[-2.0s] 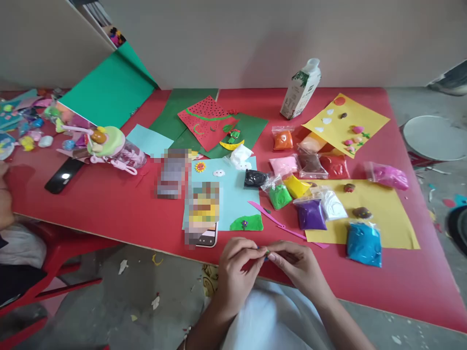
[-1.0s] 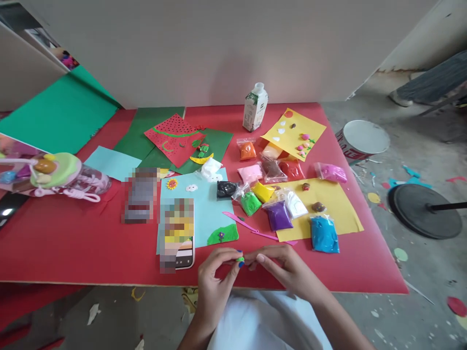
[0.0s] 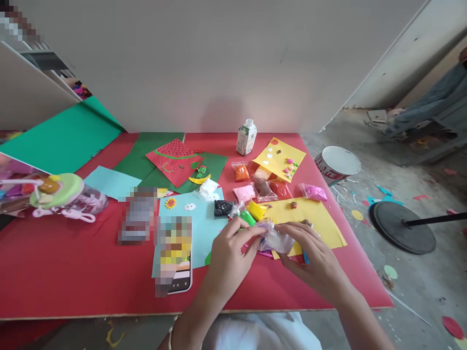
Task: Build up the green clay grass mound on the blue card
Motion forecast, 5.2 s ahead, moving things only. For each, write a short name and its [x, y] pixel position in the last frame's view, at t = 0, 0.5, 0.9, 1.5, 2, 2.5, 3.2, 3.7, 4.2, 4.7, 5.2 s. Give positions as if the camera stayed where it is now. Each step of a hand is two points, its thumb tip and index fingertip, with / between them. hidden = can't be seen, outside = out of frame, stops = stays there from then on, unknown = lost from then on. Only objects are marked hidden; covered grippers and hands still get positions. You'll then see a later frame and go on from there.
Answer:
small lump of green clay: hidden hidden [230, 249] [236, 250] [241, 251] [245, 261] [238, 258] [238, 263] [244, 255] [241, 260] [237, 265]
long bag of white clay: [277, 239] [273, 251] [280, 253] [287, 226] [290, 228] stops
left hand: [259, 237]/[267, 230] [259, 254]/[259, 250] [236, 246]/[239, 250] [227, 244]/[222, 239] [245, 254]/[243, 239] [246, 260]/[237, 246] [236, 258]/[237, 258] [237, 263]/[234, 252] [178, 248]/[178, 231] [233, 275]/[234, 261] [230, 266]/[237, 266]
right hand: [284, 246]/[276, 229] [278, 255]/[267, 245] [285, 256]/[273, 245] [272, 239]/[269, 233] [239, 248]/[240, 253] [245, 253]/[243, 255] [238, 259]/[239, 257] [237, 258]/[237, 260] [242, 245]/[244, 250] [232, 267]/[238, 259] [235, 267]/[234, 263]

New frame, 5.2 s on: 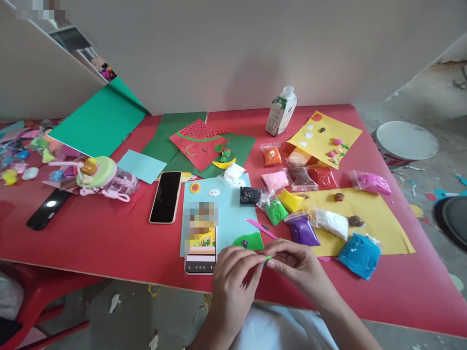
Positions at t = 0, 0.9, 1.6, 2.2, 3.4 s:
small lump of green clay: [268, 259] [267, 262] [270, 265] [272, 265] [275, 251]
left hand: [260, 259]/[268, 261] [269, 265]/[264, 258] [274, 269]/[267, 263] [277, 269]/[269, 261] [275, 254]/[273, 242]
right hand: [266, 262]/[263, 255] [271, 260]/[270, 260] [272, 270]/[268, 263] [277, 270]/[276, 266] [281, 256]/[278, 250]

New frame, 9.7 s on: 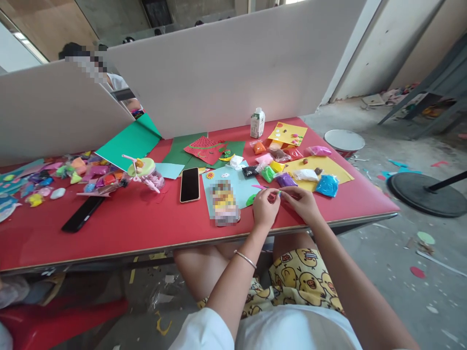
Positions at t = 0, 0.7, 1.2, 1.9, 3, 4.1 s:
small lump of green clay: [279, 192] [279, 192] [281, 196] stops
left hand: [277, 194]/[281, 192] [278, 196]/[279, 194] [282, 199]/[281, 196] [285, 200]/[291, 201] stops
right hand: [280, 192]/[279, 191] [282, 192]/[278, 192] [285, 192]/[281, 192] [287, 189]/[283, 190] stops

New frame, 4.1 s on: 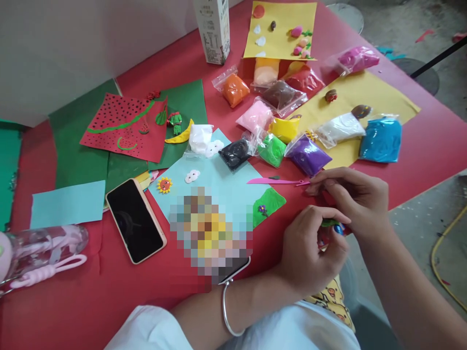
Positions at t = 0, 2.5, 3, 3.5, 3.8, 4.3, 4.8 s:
small lump of green clay: [328, 224] [327, 224] [326, 224] [332, 227] [329, 240] [313, 248] [320, 232]
left hand: [338, 232]/[351, 226] [354, 221]/[350, 229] [356, 223]/[347, 229] [368, 231]/[351, 225] [345, 243]/[332, 236] [310, 252]/[315, 242] [312, 237]/[314, 241]

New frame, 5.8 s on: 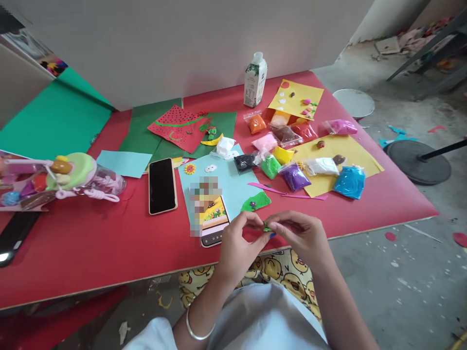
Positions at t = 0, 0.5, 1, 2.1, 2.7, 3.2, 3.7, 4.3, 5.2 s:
small lump of green clay: [267, 228] [268, 226] [266, 225] [265, 238] [265, 252] [268, 237] [257, 234] [258, 223] [263, 228]
left hand: [268, 230]/[264, 226] [269, 227]/[270, 228] [266, 229]/[262, 219] [261, 240]/[263, 233] [260, 255]/[256, 240] [259, 243]/[267, 243] [255, 235]/[259, 232] [257, 227]/[255, 217] [261, 231]/[259, 216]
right hand: [268, 224]/[268, 226] [272, 222]/[276, 221] [267, 228]/[266, 222] [269, 236]/[267, 232] [267, 254]/[267, 248] [268, 244]/[273, 235] [259, 240]/[265, 226] [261, 221]/[269, 217] [265, 235]/[271, 221]

